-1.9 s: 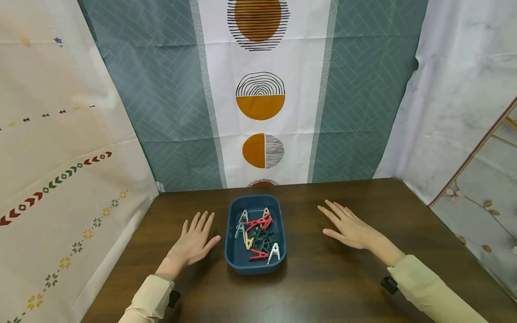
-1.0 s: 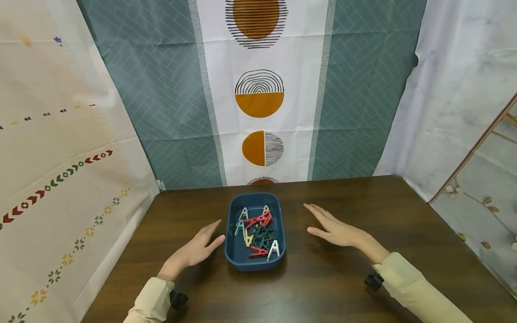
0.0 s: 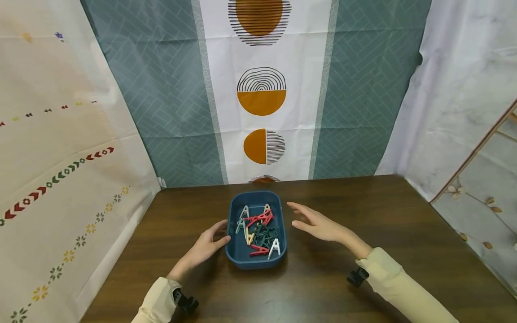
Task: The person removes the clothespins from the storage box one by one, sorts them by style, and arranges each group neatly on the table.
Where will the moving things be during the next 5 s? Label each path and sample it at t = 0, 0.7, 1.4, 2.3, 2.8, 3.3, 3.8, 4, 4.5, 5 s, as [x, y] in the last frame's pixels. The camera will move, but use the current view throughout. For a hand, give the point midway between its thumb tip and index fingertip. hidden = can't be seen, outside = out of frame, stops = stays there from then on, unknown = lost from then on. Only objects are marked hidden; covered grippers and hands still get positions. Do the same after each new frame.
right hand: [288, 214] [276, 220] [261, 222] [253, 230] [250, 229] [248, 230] [252, 234] [253, 234] [250, 228] [257, 222]

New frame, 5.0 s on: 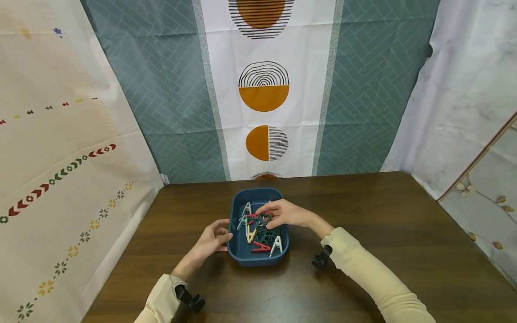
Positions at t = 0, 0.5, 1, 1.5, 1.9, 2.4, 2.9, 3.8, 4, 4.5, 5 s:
dark green plastic clip: [265, 221] [261, 228] [256, 226] [253, 230] [255, 223] [269, 213] [294, 205] [307, 212] stops
right hand: [259, 220] [257, 231] [250, 227] [247, 233] [248, 224] [264, 213] [292, 206] [302, 207] [295, 205] [278, 211] [269, 217]

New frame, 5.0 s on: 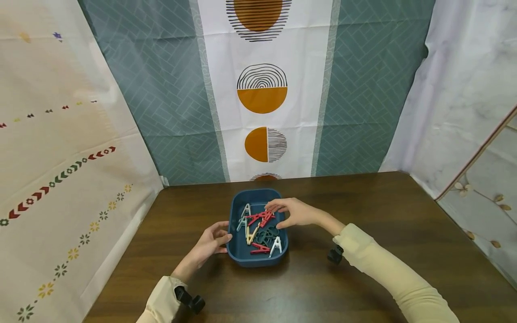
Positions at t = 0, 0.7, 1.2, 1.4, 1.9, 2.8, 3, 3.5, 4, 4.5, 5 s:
dark green plastic clip: [263, 237] [263, 237] [263, 237] [263, 237] [262, 239] [262, 240] [260, 237] [259, 230] [266, 226] [274, 223] [285, 216]
right hand: [268, 218] [257, 235] [256, 243] [255, 244] [257, 245] [256, 246] [253, 243] [252, 234] [258, 228] [267, 225] [277, 218]

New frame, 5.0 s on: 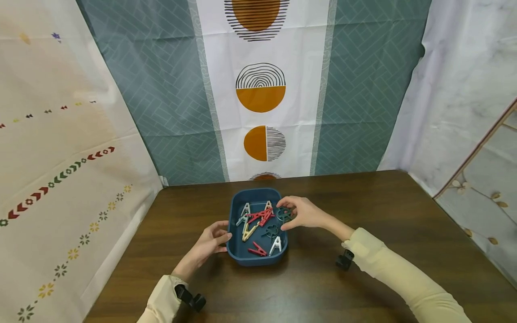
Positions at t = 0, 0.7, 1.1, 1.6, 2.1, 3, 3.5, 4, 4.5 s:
dark green plastic clip: [284, 214] [301, 212] [310, 210] [318, 211] stops
right hand: [276, 217] [294, 214] [303, 213] [311, 213] [314, 212] [306, 203] [287, 205] [274, 212] [265, 221]

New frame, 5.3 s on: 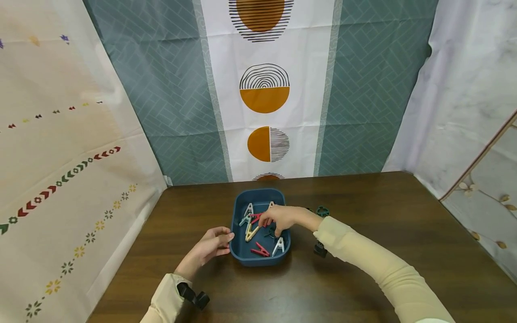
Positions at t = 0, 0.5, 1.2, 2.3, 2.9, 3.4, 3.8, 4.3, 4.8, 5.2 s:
dark green plastic clip: [272, 231] [272, 233] [262, 238] [260, 234] [262, 225] [276, 223] [287, 217] [303, 213] [319, 209] [328, 210]
right hand: [265, 232] [270, 234] [258, 232] [253, 238] [256, 227] [271, 223] [285, 218] [299, 214] [315, 209] [325, 210]

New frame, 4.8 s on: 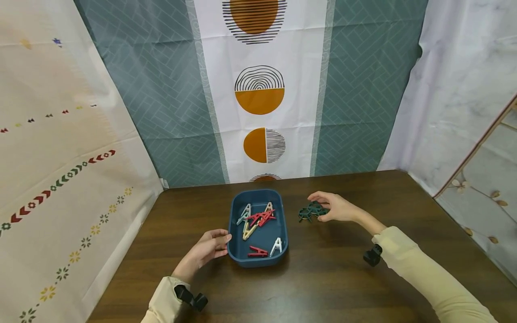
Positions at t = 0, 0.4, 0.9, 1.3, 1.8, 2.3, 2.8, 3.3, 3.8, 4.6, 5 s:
dark green plastic clip: [316, 208] [325, 209] [332, 210] stops
right hand: [312, 209] [321, 210] [329, 211] [333, 212] [333, 213] [324, 207] [304, 205] [289, 209] [277, 211] [260, 214] [260, 216]

